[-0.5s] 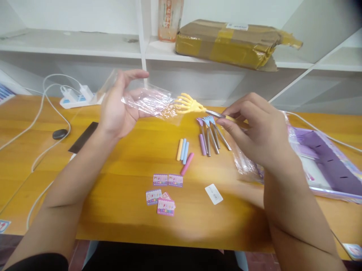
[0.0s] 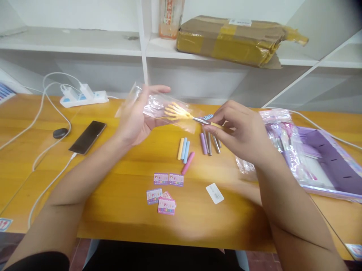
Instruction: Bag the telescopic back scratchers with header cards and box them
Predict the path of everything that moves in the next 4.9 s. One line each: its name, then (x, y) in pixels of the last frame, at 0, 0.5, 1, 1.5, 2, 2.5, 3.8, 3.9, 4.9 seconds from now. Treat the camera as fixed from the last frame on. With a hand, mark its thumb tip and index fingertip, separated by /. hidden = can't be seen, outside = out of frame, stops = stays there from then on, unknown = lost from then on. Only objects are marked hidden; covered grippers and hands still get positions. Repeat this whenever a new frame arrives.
yellow back scratcher: (198, 120) (182, 110) (182, 106) (187, 108) (166, 123) (142, 116) (173, 109) (173, 102) (176, 101)
clear plastic bag: (156, 107) (151, 100) (151, 104) (149, 106) (142, 118) (128, 107) (170, 104) (170, 96) (173, 88)
left hand: (152, 77)/(169, 92) (154, 85)/(158, 88) (155, 89)/(162, 93) (157, 94)/(167, 95) (176, 111)/(185, 116) (188, 123)/(191, 132) (190, 123)/(187, 126) (190, 122)/(188, 130) (191, 140)/(200, 126)
right hand: (204, 128)/(213, 129) (211, 125)/(213, 123) (222, 116)/(223, 114) (240, 111)/(240, 115) (207, 132)/(216, 130) (205, 124)/(194, 130) (183, 141)/(190, 144) (182, 137)/(191, 142) (187, 135)/(190, 148)

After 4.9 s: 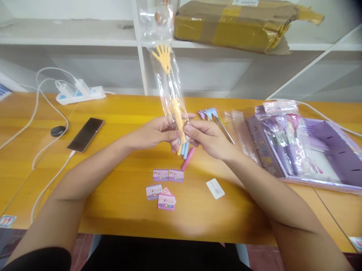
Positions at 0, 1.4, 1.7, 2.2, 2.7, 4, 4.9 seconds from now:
yellow back scratcher: (173, 94) (162, 150) (162, 151) (164, 157) (169, 164) (170, 166) (171, 168)
clear plastic bag: (169, 79) (162, 142) (163, 143) (166, 150) (171, 155) (173, 158) (175, 158)
purple header card: (176, 176) (174, 176) (186, 152) (176, 137) (185, 120) (193, 113) (188, 121)
left hand: (188, 136)/(199, 120) (167, 99)/(163, 112) (167, 99)/(164, 110) (172, 98)/(175, 117) (177, 110)/(184, 121) (188, 119)/(191, 123) (190, 124)/(189, 132)
right hand: (184, 130)/(188, 144) (179, 178)/(174, 171) (183, 153)/(189, 156) (185, 135)/(178, 137) (194, 124)/(186, 118) (200, 118)/(190, 98) (198, 125)/(181, 107)

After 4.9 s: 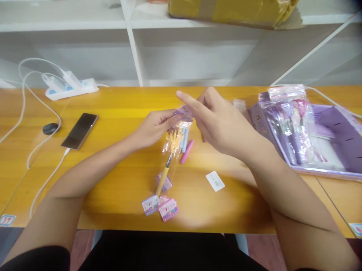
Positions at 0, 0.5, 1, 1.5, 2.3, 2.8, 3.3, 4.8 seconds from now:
yellow back scratcher: (168, 163) (167, 164) (166, 164) (167, 165) (167, 161) (165, 158) (164, 157) hidden
left hand: (186, 116)/(187, 124) (186, 116)/(190, 122) (186, 115)/(190, 121) (187, 118)/(190, 122) (187, 128)/(189, 108) (184, 126)/(185, 107) (183, 115)/(178, 118) (148, 100)/(151, 104)
right hand: (196, 116)/(176, 96) (191, 113)/(190, 84) (197, 108)/(196, 86) (193, 115)/(189, 91) (198, 102)/(199, 82) (190, 113)/(187, 92) (181, 120)/(180, 104) unknown

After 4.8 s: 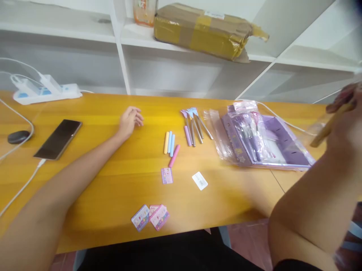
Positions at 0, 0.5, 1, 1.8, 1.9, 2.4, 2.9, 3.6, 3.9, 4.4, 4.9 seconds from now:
yellow back scratcher: hidden (252, 125) (254, 133) stops
clear plastic bag: hidden (249, 120) (253, 130) stops
small pile of pink and lilac header cards: (150, 217) (150, 217) (150, 217) (150, 217) (150, 217) (148, 215) (161, 158) (169, 159) stops
yellow handle grip: (166, 142) (166, 142) (166, 142) (161, 137) (163, 136) (158, 130) (157, 125) (161, 133) stops
light blue handle grip: (170, 142) (170, 142) (170, 142) (170, 142) (170, 142) (170, 142) (170, 142) (168, 142) (166, 142) (159, 133) (157, 155)
blue back scratcher: hidden hidden (199, 127) (199, 125) (205, 116) (175, 215) (198, 171) (198, 172) (195, 170) (197, 171) (208, 155)
left hand: (137, 109)/(139, 113) (141, 112)/(143, 115) (161, 137)/(163, 137) (161, 143)/(163, 134) (158, 142)/(161, 132) (156, 139)/(158, 124) (153, 132)/(156, 121) (169, 147)/(170, 142) (167, 147)/(169, 137) (155, 137)/(159, 135) (155, 156)/(154, 158)

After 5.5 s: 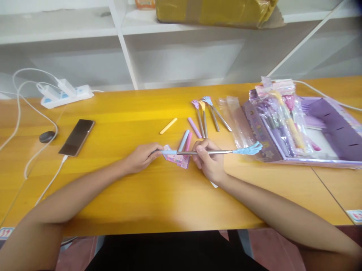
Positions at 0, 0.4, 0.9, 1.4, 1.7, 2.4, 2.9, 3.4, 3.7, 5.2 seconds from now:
light blue handle grip: (166, 152) (167, 154) (171, 158) (165, 152) (167, 154) (164, 152) (163, 151) (140, 96) (145, 102) (31, 64)
blue back scratcher: (219, 152) (218, 151) (213, 156) (202, 149) (200, 151) (185, 149) (179, 147) (163, 82) (173, 92) (196, 47)
left hand: (161, 152)/(164, 154) (161, 154)/(166, 155) (163, 160)/(171, 157) (165, 154)/(166, 157) (165, 155)/(168, 157) (165, 154)/(169, 156) (165, 153)/(168, 157) (137, 96)/(126, 116) (139, 102)/(132, 121) (28, 54)/(24, 72)
right hand: (199, 146)/(202, 155) (195, 147)/(200, 155) (185, 154)/(190, 161) (227, 133)/(192, 129) (218, 133)/(188, 134) (191, 131)/(168, 139) (182, 131)/(160, 142) (205, 122)/(206, 101) (200, 94)/(189, 74) unknown

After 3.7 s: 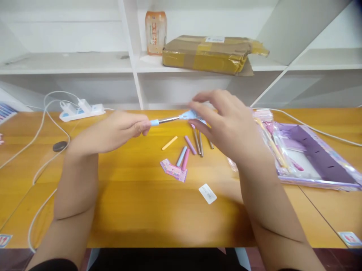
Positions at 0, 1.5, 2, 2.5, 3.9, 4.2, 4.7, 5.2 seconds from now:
light blue handle grip: (153, 123) (73, 92) (84, 93) (108, 100) (108, 100) (109, 103) (112, 107) (115, 113)
blue back scratcher: (174, 118) (192, 86) (192, 85) (188, 91) (181, 95) (181, 97) (183, 101) (184, 105)
left hand: (150, 123)/(142, 136) (73, 86)/(69, 98) (82, 94)/(78, 103) (104, 106)/(102, 111) (96, 96)/(90, 106) unknown

